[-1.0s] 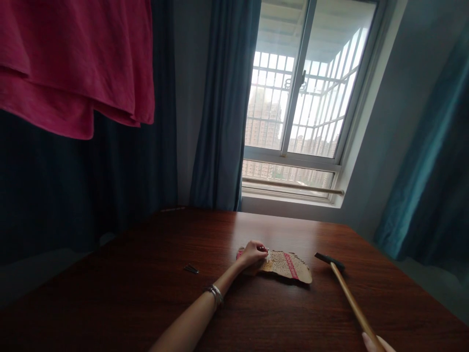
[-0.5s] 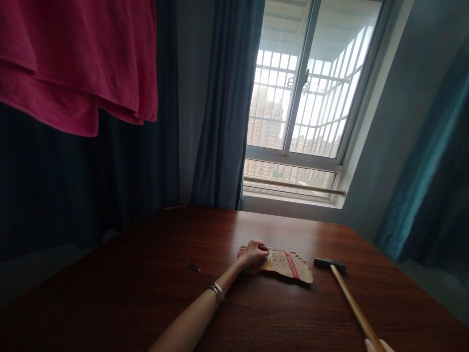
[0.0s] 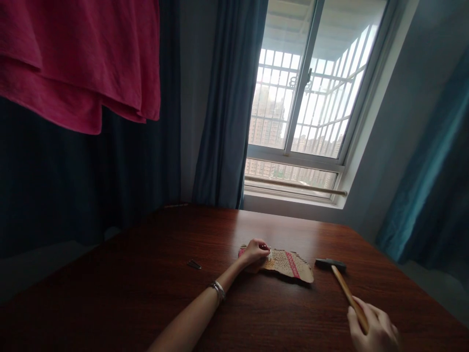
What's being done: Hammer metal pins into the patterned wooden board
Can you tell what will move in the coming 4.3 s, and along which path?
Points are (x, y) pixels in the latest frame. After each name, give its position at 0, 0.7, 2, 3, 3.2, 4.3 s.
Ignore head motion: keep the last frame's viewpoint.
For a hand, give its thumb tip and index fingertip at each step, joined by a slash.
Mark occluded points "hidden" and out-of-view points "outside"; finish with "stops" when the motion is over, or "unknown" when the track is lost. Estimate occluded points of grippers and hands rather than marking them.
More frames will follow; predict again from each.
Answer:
thin metal pin: hidden hidden (199, 266) (215, 257) (218, 253) (275, 242)
left hand: (268, 253)/(269, 252) (269, 252)/(269, 251) (196, 260)/(191, 261) (209, 259)/(208, 258) (218, 253)/(216, 254) (265, 237)/(265, 237)
right hand: (342, 301)/(343, 291) (281, 252)/(277, 249) (281, 252)/(278, 252) (281, 252)/(278, 252) (284, 250)/(279, 245) (277, 244)/(273, 241)

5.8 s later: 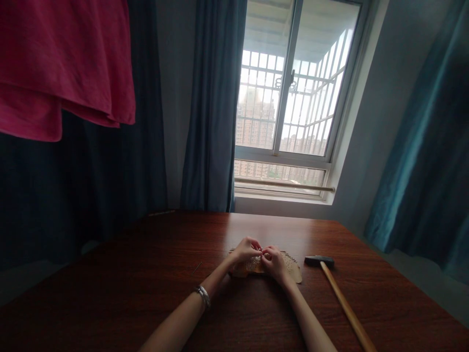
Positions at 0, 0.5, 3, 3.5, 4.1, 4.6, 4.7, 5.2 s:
wooden-handled hammer: (336, 290) (336, 290) (285, 266) (280, 268) stops
right hand: (263, 255)/(260, 256) (264, 257)/(261, 258) (301, 301)/(295, 308) (296, 302)/(288, 303) (295, 303)/(287, 306) (292, 305)/(285, 303) stops

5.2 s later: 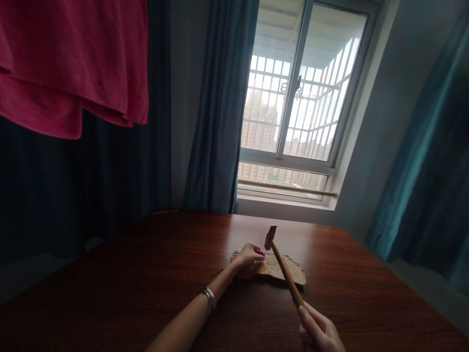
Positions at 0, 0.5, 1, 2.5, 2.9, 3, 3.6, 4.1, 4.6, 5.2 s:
wooden-handled hammer: (285, 271) (284, 274) (289, 272) hidden (333, 290) stops
thin metal pin: (200, 268) (200, 268) (200, 268) (200, 268) (200, 268) (200, 268) hidden hidden (212, 252) (265, 248)
left hand: (264, 259)/(265, 257) (265, 260)/(265, 258) (263, 260)/(264, 258) (262, 261)/(263, 258) (262, 261)/(264, 258) (262, 261)/(264, 258) (254, 255)/(257, 248) (217, 261)/(212, 256) (218, 260)/(214, 254) (266, 249)/(265, 250)

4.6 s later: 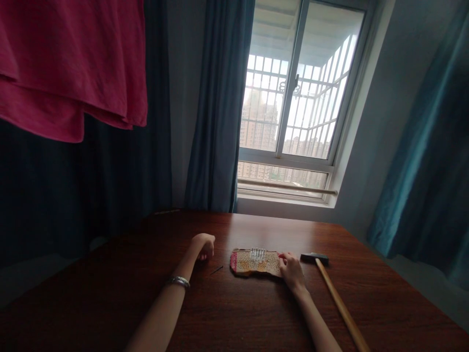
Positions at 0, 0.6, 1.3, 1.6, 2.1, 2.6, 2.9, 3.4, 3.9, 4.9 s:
thin metal pin: (212, 249) (263, 245) (271, 246) (268, 251) (266, 254) stops
left hand: (218, 257)/(214, 251) (264, 246)/(263, 247) (270, 245)/(269, 246) (261, 237)/(262, 238) (258, 240)/(258, 244) (260, 242)/(260, 244) (265, 254)/(265, 249) stops
right hand: (282, 258)/(277, 258) (271, 254)/(268, 254) (274, 251)/(272, 248) (270, 249)/(268, 249) (269, 251)/(265, 251) (268, 253)/(264, 254) (268, 254)/(264, 253) (269, 255)/(265, 255) (269, 255)/(265, 256) (281, 256)/(278, 253)

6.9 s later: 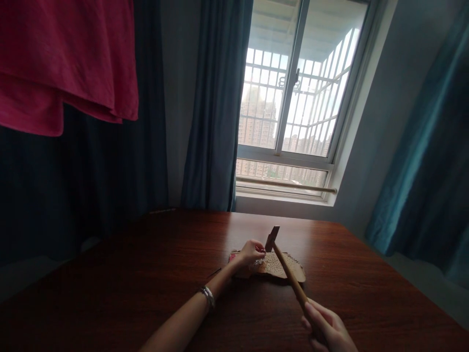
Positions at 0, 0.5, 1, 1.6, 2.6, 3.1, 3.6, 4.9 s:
wooden-handled hammer: (288, 271) (288, 272) (287, 272) (324, 284) (334, 291) (336, 294) stops
thin metal pin: (215, 272) (215, 272) (215, 272) (215, 272) (215, 272) (215, 272) (216, 271) (269, 289)
left hand: (265, 255)/(266, 253) (265, 255)/(266, 253) (265, 255)/(266, 254) (263, 255)/(266, 253) (264, 256)/(266, 252) (244, 243)/(244, 244) (207, 279)/(212, 275) (272, 297)/(270, 297)
right hand: (304, 304)/(298, 307) (304, 304)/(298, 307) (303, 305)/(297, 308) (331, 314)/(332, 306) (348, 323)/(350, 318) (346, 322)/(349, 316) (351, 327)/(349, 321) (274, 292)/(269, 290)

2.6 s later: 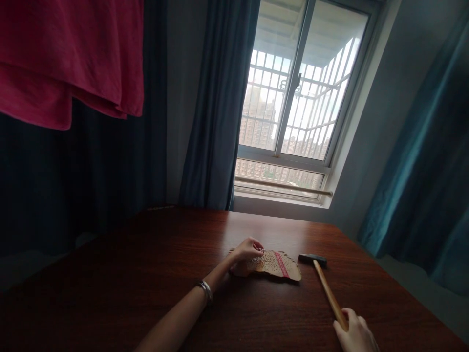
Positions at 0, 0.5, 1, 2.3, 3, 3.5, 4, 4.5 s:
thin metal pin: (214, 269) (214, 269) (215, 268) (266, 285) (268, 248) (266, 252) stops
left hand: (262, 255)/(263, 251) (244, 241)/(243, 242) (206, 275)/(211, 272) (270, 293)/(268, 293) (252, 236)/(255, 235) (249, 238)/(251, 236) (257, 243)/(259, 244) (262, 248)/(263, 245)
right hand: (340, 318)/(341, 314) (338, 317)/(341, 312) (342, 322)/(341, 316) (272, 288)/(267, 286) (269, 251)/(266, 251) (269, 253)/(265, 252) (268, 255)/(264, 257) (268, 255)/(264, 258)

